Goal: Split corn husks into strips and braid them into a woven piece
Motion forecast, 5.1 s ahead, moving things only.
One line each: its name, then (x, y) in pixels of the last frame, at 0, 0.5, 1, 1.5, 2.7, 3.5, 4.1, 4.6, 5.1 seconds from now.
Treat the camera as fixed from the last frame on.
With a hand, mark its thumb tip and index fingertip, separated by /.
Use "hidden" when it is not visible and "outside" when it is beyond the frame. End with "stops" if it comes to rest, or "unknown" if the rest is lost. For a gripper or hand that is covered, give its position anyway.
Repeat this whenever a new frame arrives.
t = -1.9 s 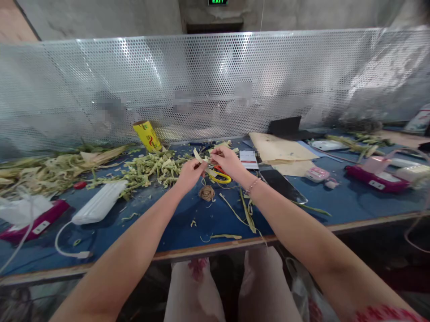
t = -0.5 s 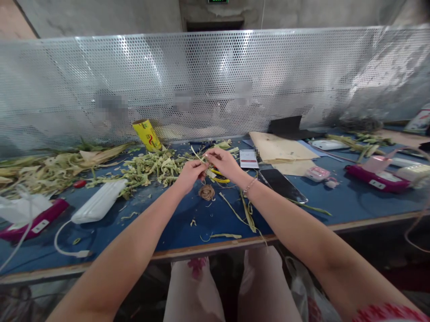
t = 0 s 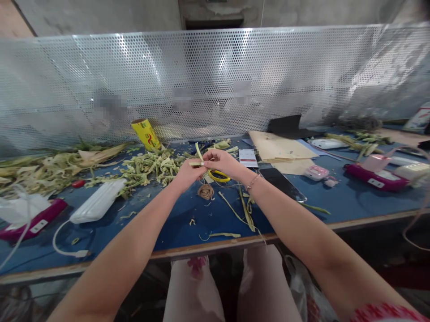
pale green braided corn husk strips: (202, 162) (204, 156) (203, 155) (206, 157) (205, 158) (203, 160) (206, 157) (210, 156) (213, 153)
left hand: (207, 168)/(201, 172) (209, 163)/(198, 155) (212, 165)/(204, 163) (209, 160)/(202, 158) (202, 161)/(201, 161) (197, 158)/(197, 161) (200, 153)/(196, 158) (198, 151)/(192, 156) (193, 149)/(189, 156)
right hand: (202, 164)/(204, 161) (207, 157)/(209, 156) (204, 157)/(208, 158) (206, 159)/(212, 157) (205, 159)/(208, 159) (208, 153)/(209, 159) (211, 149)/(209, 154) (219, 143)/(217, 147) (226, 140)/(228, 145)

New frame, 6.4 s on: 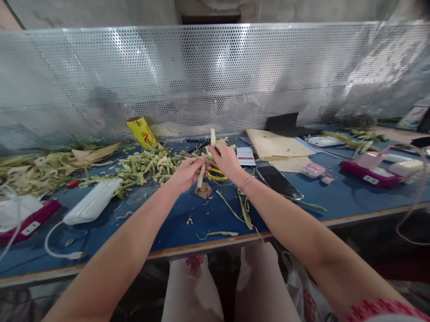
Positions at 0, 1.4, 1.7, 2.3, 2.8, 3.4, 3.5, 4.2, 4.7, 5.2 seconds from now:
pale green braided corn husk strips: (208, 157) (199, 156) (199, 157) (198, 158) (197, 157) (200, 157) (204, 154) stops
left hand: (207, 156)/(207, 164) (191, 149)/(192, 154) (195, 150)/(193, 157) (196, 152)/(194, 161) (193, 149)/(192, 157) (193, 150)/(195, 155) (190, 151)/(192, 152) (197, 148)/(200, 153) (200, 152)/(196, 161) (198, 154)/(195, 164)
right hand: (208, 148)/(215, 155) (205, 145)/(202, 153) (202, 154)/(210, 162) (200, 154)/(207, 160) (199, 151)/(207, 159) (204, 149)/(209, 156) (208, 148)/(211, 154) (205, 150)/(208, 152) (204, 158)/(201, 151) (201, 164)/(198, 156)

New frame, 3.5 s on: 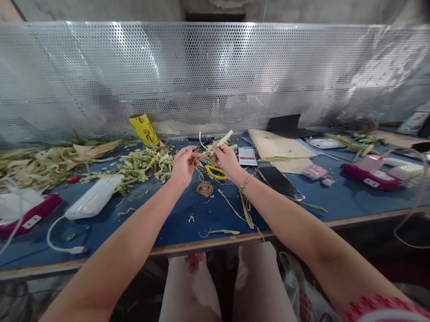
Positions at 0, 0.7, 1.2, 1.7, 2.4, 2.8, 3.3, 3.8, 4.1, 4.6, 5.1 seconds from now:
pale green braided corn husk strips: (207, 153) (205, 151) (207, 152) (206, 153) (203, 155) (203, 155) (206, 158) (202, 156) (202, 156) (206, 160) (204, 161)
left hand: (194, 149)/(196, 150) (201, 146)/(203, 151) (204, 150)/(199, 159) (201, 152)/(198, 162) (198, 155)/(199, 159) (200, 154)/(201, 158) (206, 158)/(205, 161) (202, 154)/(200, 157) (197, 152)/(195, 158) (206, 164)/(205, 166) (203, 159)/(200, 168)
right hand: (211, 146)/(214, 153) (208, 149)/(211, 150) (207, 156)/(204, 150) (204, 162)/(201, 154) (207, 156)/(210, 145) (206, 155)/(203, 142) (207, 150)/(208, 149) (206, 146)/(210, 162) (211, 150)/(212, 148) (206, 154)/(202, 152) (203, 157)/(195, 154)

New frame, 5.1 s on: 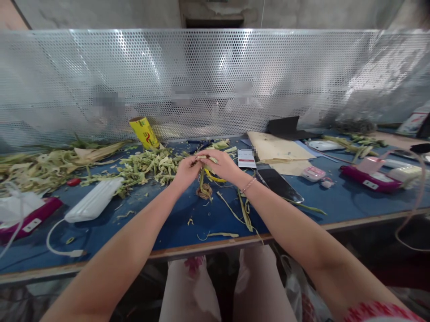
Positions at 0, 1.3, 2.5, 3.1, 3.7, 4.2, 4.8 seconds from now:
left hand: (202, 161)/(199, 170) (201, 157)/(198, 168) (205, 159)/(200, 164) (205, 159)/(197, 156) (209, 162)/(199, 159) (203, 161)/(202, 154) (205, 159)/(203, 157)
right hand: (202, 159)/(194, 157) (201, 158)/(206, 165) (206, 151)/(205, 151) (198, 156)/(204, 159) (202, 154)/(205, 158) stops

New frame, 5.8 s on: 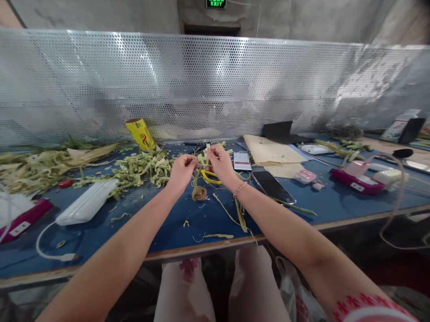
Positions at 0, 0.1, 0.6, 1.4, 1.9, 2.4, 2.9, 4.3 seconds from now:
left hand: (198, 160)/(197, 162) (196, 159)/(195, 163) (191, 156)/(186, 159) (194, 157)/(193, 160) (192, 158)/(191, 159) (199, 155)/(195, 159) (205, 157)/(201, 165) (201, 172)/(199, 166)
right hand: (205, 151)/(207, 155) (205, 152)/(206, 155) (197, 158)/(196, 163) (197, 155)/(201, 160) (205, 151)/(206, 157) (213, 147)/(211, 151) (212, 148)/(210, 150) (205, 152)/(208, 159)

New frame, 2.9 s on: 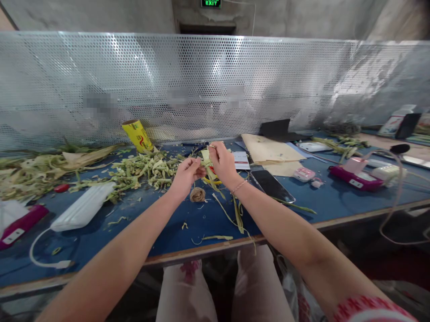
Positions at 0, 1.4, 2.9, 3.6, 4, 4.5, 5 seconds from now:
pale green braided corn husk strips: (205, 163) (201, 166) (194, 163) (195, 163) (199, 161) (195, 162) (200, 161)
left hand: (202, 158)/(198, 165) (199, 172)/(196, 167) (190, 159)/(188, 167) (188, 154)/(189, 162) (191, 154)/(190, 164) (172, 153)/(173, 162) (189, 151)/(187, 162)
right hand: (210, 148)/(207, 150) (202, 152)/(206, 159) (198, 158)/(196, 160) (203, 152)/(209, 159) (203, 150)/(208, 158) (204, 148)/(206, 155) (209, 145)/(212, 152)

